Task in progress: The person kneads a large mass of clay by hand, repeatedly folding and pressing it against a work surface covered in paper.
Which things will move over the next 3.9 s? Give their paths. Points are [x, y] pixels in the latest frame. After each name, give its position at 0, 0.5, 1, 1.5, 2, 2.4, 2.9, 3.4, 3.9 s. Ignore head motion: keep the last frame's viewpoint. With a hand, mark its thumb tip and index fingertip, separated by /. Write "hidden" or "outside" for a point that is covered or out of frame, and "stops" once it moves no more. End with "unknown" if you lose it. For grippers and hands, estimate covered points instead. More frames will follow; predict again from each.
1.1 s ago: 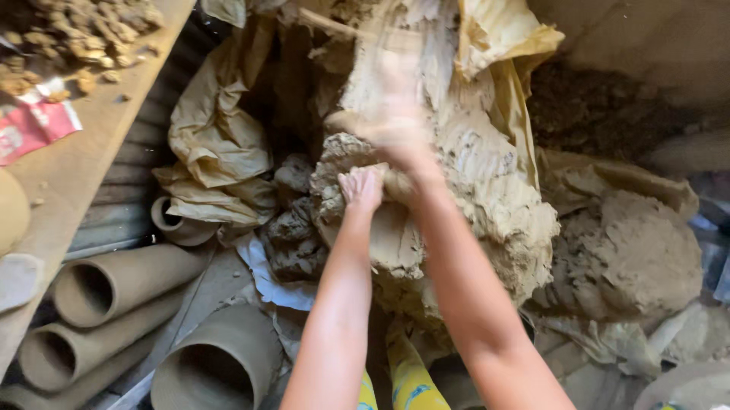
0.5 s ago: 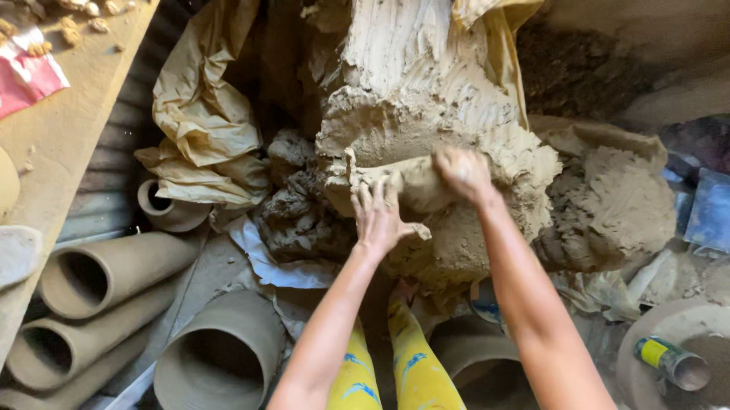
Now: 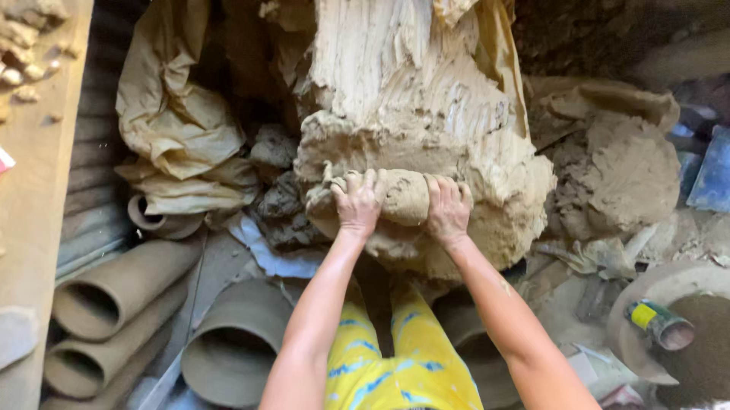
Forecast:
rolled lump of clay: [399, 196] [405, 185] [419, 269] [407, 175] [415, 182] [408, 185] [413, 96] [402, 231] [397, 132]
left hand: [372, 189]/[379, 172] [370, 179]/[370, 176] [416, 298]/[362, 238] [372, 153]/[374, 139] [418, 232]/[383, 134] [374, 179]/[376, 152] [370, 124]/[366, 80] [364, 236]/[379, 202] [351, 132]/[357, 116]
right hand: [427, 211]/[427, 191] [422, 191]/[426, 179] [452, 227]/[452, 232] [452, 168]/[448, 155] [417, 203]/[434, 137] [432, 182]/[439, 157] [427, 102]/[450, 82] [399, 286]/[442, 224] [423, 127]/[428, 117]

